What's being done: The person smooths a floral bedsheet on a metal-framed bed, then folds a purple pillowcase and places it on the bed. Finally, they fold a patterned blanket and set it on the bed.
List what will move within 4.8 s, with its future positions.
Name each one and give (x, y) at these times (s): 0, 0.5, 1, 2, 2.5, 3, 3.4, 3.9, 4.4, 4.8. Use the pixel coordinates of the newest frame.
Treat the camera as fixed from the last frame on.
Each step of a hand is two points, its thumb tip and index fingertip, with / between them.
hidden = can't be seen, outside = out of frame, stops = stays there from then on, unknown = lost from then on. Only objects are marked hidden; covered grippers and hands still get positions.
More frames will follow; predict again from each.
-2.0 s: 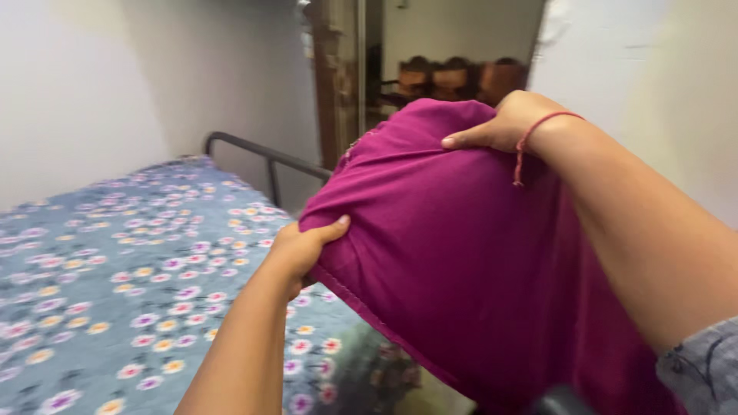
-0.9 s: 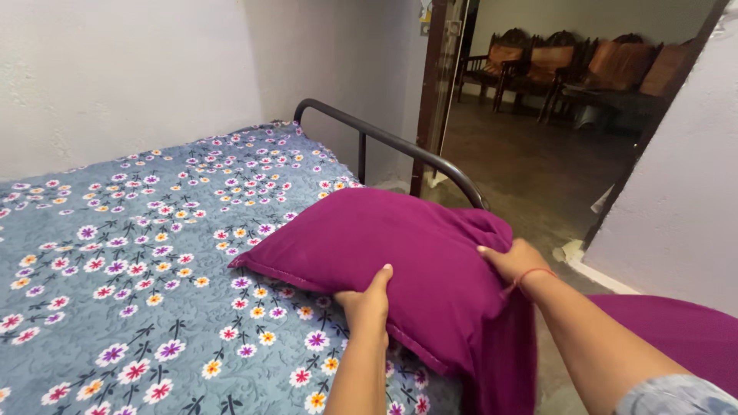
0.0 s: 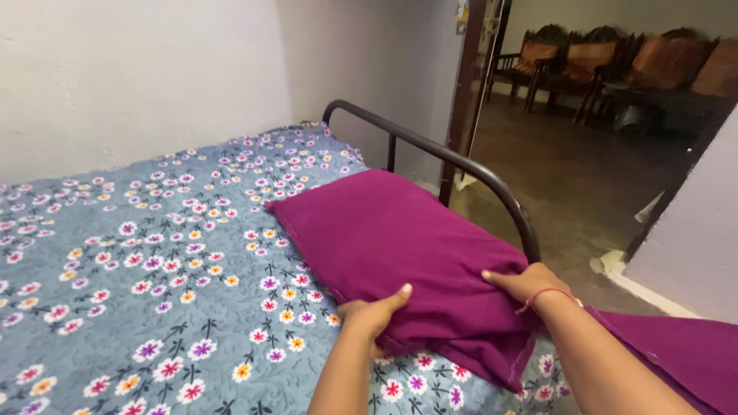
purple pillow: (404, 263) (412, 261) (421, 267) (419, 275) (421, 281) (431, 225) (421, 248) (413, 259) (418, 272) (423, 285)
left hand: (403, 291)/(348, 312) (426, 312)/(435, 309) (425, 338)/(449, 338) (442, 324)/(392, 294) (393, 278)/(331, 281) (401, 237)/(416, 250) (369, 269)/(374, 293) (416, 296)/(365, 309) (413, 336)/(417, 326) (408, 371)/(405, 391)
right hand: (487, 277)/(519, 286) (518, 265)/(534, 266) (559, 252)/(578, 241) (502, 278)/(525, 261) (465, 227)/(495, 229) (413, 143)/(408, 121) (394, 331)/(374, 301) (436, 341)/(447, 333) (514, 299)/(523, 292) (536, 296)/(551, 266)

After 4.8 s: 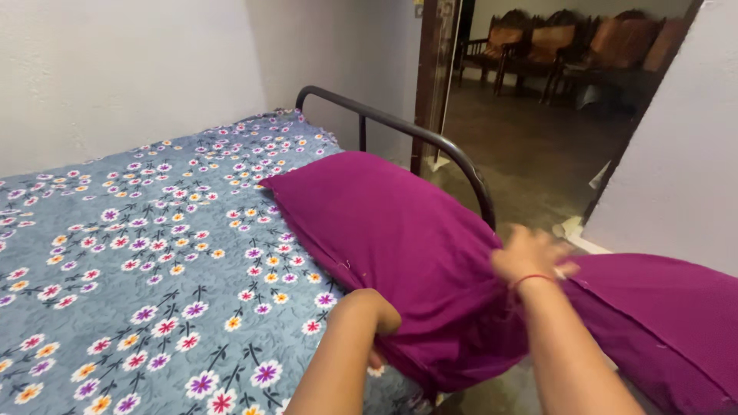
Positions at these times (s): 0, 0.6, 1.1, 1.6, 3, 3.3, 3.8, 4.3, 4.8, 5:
left hand: (378, 329)/(376, 348) (412, 283)/(398, 243) (363, 218)/(349, 196) (348, 212)/(333, 194) (325, 197)/(311, 187) (327, 199)/(311, 187) (325, 201)/(310, 190) (356, 198)/(343, 180) (377, 205)/(364, 187) (379, 204)/(364, 185)
right hand: (498, 253)/(513, 224) (488, 253)/(517, 241) (443, 197)/(456, 186) (398, 184)/(405, 168) (337, 197)/(330, 182) (379, 164)/(382, 160) (365, 167)/(370, 160) (372, 188)/(369, 172) (382, 198)/(379, 182) (445, 190)/(448, 181)

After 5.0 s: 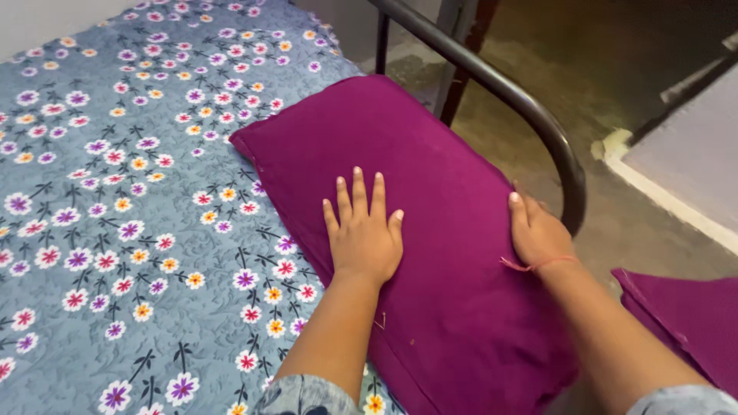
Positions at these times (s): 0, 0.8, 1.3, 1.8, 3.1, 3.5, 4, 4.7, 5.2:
purple pillow: (415, 236) (415, 236) (415, 236) (416, 230) (420, 235) (411, 233) (422, 219) (396, 168) (394, 187)
left hand: (396, 210)/(372, 171) (428, 251)/(399, 203) (337, 239)/(296, 227) (308, 246)/(306, 251) (374, 246)/(334, 274) (378, 281)/(359, 259) (381, 272)/(337, 212) (317, 182)/(279, 145) (388, 344)/(393, 326)
right hand: (505, 193)/(510, 169) (474, 274)/(519, 220) (394, 272)/(394, 221) (356, 236)/(375, 215) (485, 216)/(506, 219) (491, 214)/(505, 192) (541, 177)/(529, 120) (549, 103)/(544, 81) (577, 195)/(569, 184)

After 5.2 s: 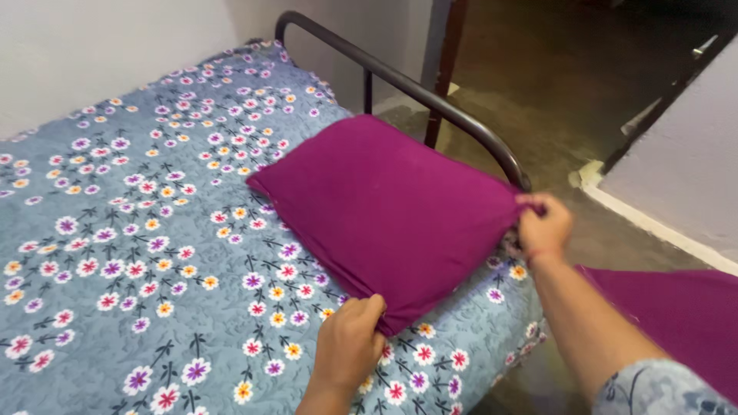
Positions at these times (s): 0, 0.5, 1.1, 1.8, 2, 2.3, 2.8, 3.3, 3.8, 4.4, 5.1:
purple pillow: (383, 214) (385, 209) (394, 238) stops
left hand: (378, 325)/(381, 308) (402, 263)/(367, 261) (356, 339)/(352, 346) (344, 227)/(322, 201) (360, 217)/(342, 195) (323, 201)/(298, 182) (324, 213)/(311, 189) (314, 212)/(290, 197) (347, 199)/(329, 177) (375, 217)/(365, 191) (450, 208)/(444, 196)
right hand: (527, 208)/(520, 199) (509, 208)/(536, 203) (540, 221)/(556, 210) (442, 194)/(448, 172) (381, 217)/(372, 191) (415, 177)/(423, 161) (410, 164)/(415, 149) (367, 162)/(382, 146) (358, 199)/(354, 172) (442, 207)/(445, 186) (459, 201)/(456, 195)

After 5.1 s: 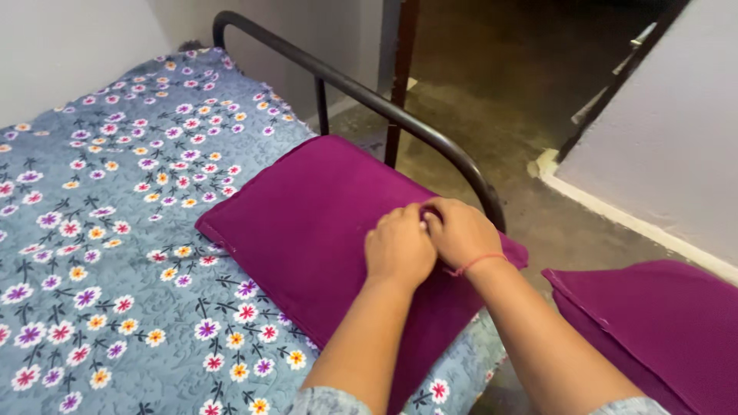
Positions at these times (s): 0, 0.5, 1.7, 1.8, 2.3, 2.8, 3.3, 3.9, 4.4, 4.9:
purple pillow with white stitching: (663, 334) (663, 334) outside outside (477, 188) (375, 202) (352, 199) (296, 197) (277, 194) (266, 185)
left hand: (420, 226)/(412, 210) (620, 256)/(598, 235) (722, 274)/(581, 246) (699, 228)/(560, 210) (347, 91)/(246, 115) (285, 192)/(241, 245) (172, 145)/(138, 161) (328, 314)/(244, 220) (266, 330)/(235, 240) (255, 287)/(210, 233)
right hand: (429, 216)/(425, 207) (625, 239)/(628, 235) outside outside (509, 49)/(546, 43) (383, 121)/(434, 102) (368, 67)/(414, 69) (372, 266)/(354, 158) (319, 284)/(301, 223) (268, 246)/(254, 231)

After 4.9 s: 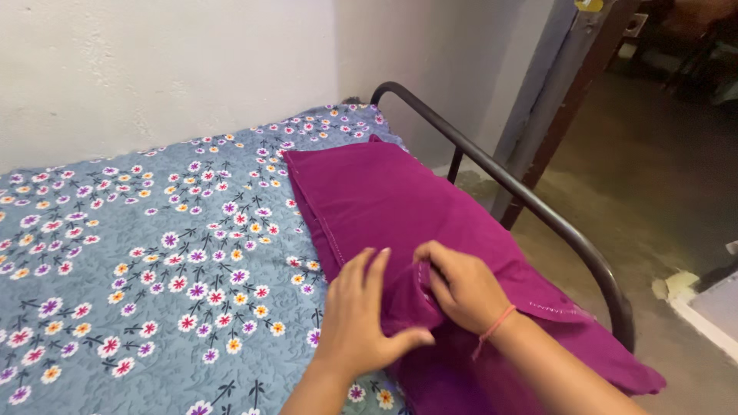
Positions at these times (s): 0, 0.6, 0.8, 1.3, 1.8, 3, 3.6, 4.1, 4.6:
purple pillow with white stitching: (398, 231) (386, 229) (389, 227) (386, 240) (397, 226) (386, 234) (377, 233) (373, 244) (367, 230)
left hand: (393, 307)/(372, 256) (375, 256)/(370, 256) (374, 258)/(371, 257) (393, 296)/(400, 293) (387, 252)/(381, 230) (417, 307)/(427, 274) (341, 279)/(340, 263) (336, 320)/(329, 307) (329, 267)/(330, 256)
right hand: (421, 276)/(413, 262) (394, 307)/(382, 287) (396, 320)/(379, 291) (374, 330)/(370, 307) (452, 285)/(465, 273) (445, 284)/(449, 269) (373, 304)/(366, 284) (354, 341)/(358, 312) (349, 304)/(350, 276)

